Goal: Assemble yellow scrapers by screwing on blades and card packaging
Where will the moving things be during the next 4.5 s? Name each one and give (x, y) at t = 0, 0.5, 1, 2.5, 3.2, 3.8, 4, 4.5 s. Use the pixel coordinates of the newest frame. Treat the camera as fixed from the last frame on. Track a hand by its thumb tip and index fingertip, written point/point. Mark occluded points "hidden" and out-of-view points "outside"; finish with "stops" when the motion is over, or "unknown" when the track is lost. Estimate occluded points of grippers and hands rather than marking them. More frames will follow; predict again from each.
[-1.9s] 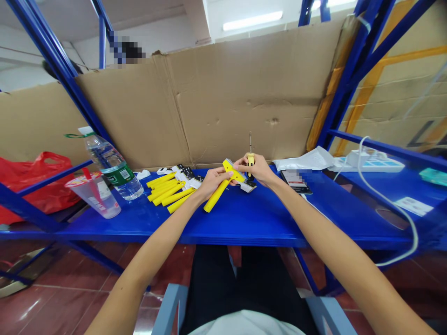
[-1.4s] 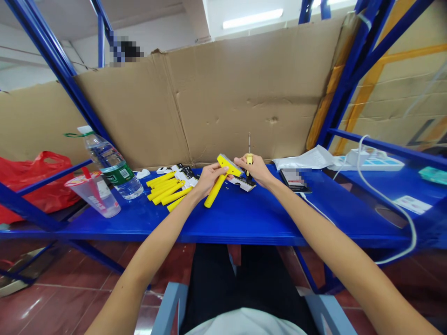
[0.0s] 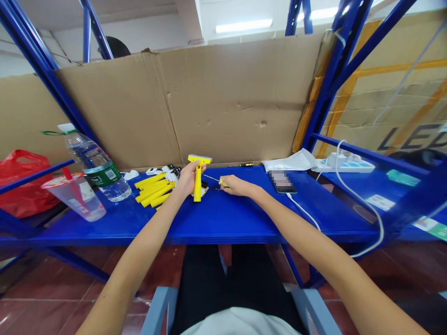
yellow scraper: (198, 175) (202, 180) (205, 182) (207, 186) stops
yellow and black screwdriver: (223, 183) (231, 169) (232, 168) (227, 173) (227, 175) (230, 170) stops
left hand: (201, 160)/(200, 160) (207, 165)/(205, 165) (211, 168)/(210, 167) (214, 174)/(215, 173) stops
right hand: (224, 188)/(221, 189) (223, 172)/(225, 174) (221, 172)/(229, 174) (220, 174)/(222, 175) (223, 176)/(223, 178) (217, 177)/(225, 175) stops

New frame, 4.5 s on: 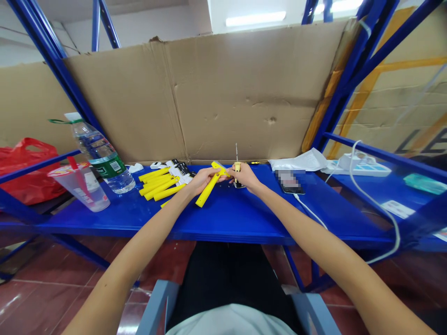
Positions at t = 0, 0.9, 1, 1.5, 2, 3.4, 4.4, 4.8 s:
yellow scraper: (212, 183) (229, 172) (228, 172) (224, 187) (222, 188) (223, 175) (222, 164) (220, 164)
yellow and black screwdriver: (237, 167) (250, 156) (250, 156) (240, 167) (238, 166) (247, 164) stops
left hand: (221, 170)/(223, 170) (221, 186)/(221, 185) (220, 184)/(220, 184) (216, 166)/(217, 165) (220, 168)/(217, 170) (230, 177)/(230, 165) (219, 175)/(232, 163) (217, 172)/(229, 164)
right hand: (220, 173)/(231, 170) (233, 157)/(245, 158) (232, 158)/(244, 159) (223, 172)/(236, 168) (222, 173)/(234, 168) (228, 162)/(242, 163) (230, 159)/(241, 160) (228, 161)/(239, 159)

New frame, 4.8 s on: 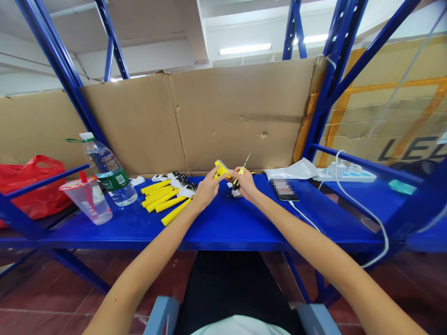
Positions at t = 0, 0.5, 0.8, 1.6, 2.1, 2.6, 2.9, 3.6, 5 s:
yellow scraper: (219, 175) (197, 173) (194, 172) (199, 175) (200, 175) (213, 182) (224, 194) (244, 232) (243, 233)
yellow and black screwdriver: (242, 171) (234, 179) (231, 188) (236, 187) (234, 188) (245, 168) (268, 177) (266, 201) (261, 198)
left hand: (216, 183)/(227, 175) (203, 168)/(198, 156) (196, 170)/(192, 153) (202, 171)/(198, 157) (204, 172)/(201, 159) (218, 177)/(215, 164) (228, 187)/(221, 171) (247, 220)/(236, 203) (246, 222)/(236, 206)
right hand: (226, 172)/(236, 170) (225, 185)/(228, 184) (228, 198)/(227, 195) (234, 195)/(233, 195) (231, 197)/(232, 195) (238, 172)/(240, 173) (251, 174)/(255, 178) (256, 202)/(257, 203) (253, 205)/(255, 201)

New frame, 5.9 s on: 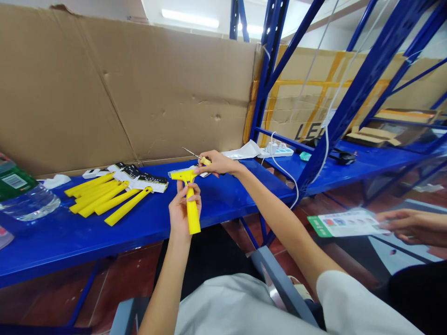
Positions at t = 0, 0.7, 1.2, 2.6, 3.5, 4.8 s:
yellow scraper: (191, 197) (175, 199) (177, 201) (179, 203) (213, 213) (212, 214)
yellow and black screwdriver: (204, 161) (193, 175) (191, 173) (213, 148) (220, 184) (219, 182)
left hand: (189, 187)/(180, 175) (170, 190)/(159, 183) (175, 191)/(162, 181) (176, 194)/(163, 185) (215, 195)/(205, 188) (215, 199)/(204, 190)
right hand: (190, 173)/(201, 168) (188, 183)/(188, 181) (187, 180)/(188, 179) (198, 144)/(199, 146) (208, 187)/(209, 188) (203, 189)/(208, 188)

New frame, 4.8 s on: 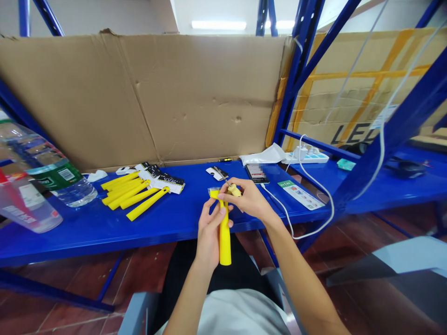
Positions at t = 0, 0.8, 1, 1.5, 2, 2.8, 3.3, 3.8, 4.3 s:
yellow scraper: (224, 224) (216, 212) (211, 206) (214, 211) stops
yellow and black screwdriver: (233, 190) (244, 175) (247, 171) (279, 167) (257, 176) (255, 177) stops
left hand: (228, 208)/(217, 197) (215, 197)/(204, 188) (210, 192)/(201, 183) (215, 196)/(205, 185) stops

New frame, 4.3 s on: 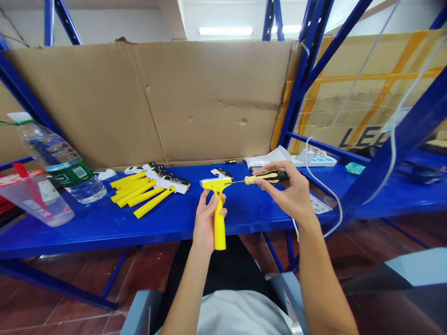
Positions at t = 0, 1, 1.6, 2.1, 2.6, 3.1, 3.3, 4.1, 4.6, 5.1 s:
yellow scraper: (219, 212) (220, 215) (212, 218) stops
yellow and black screwdriver: (258, 179) (259, 182) (253, 185) (252, 185) (248, 184) stops
left hand: (219, 196)/(210, 186) (221, 198)/(211, 192) (218, 203)/(205, 196) stops
right hand: (255, 180)/(264, 169) (255, 184)/(264, 173) (252, 187)/(254, 177) (248, 187)/(257, 175) (246, 188)/(253, 172) (244, 186)/(254, 168) (242, 187)/(251, 165) (242, 185)/(254, 165) (243, 187)/(252, 167) (244, 183)/(254, 166)

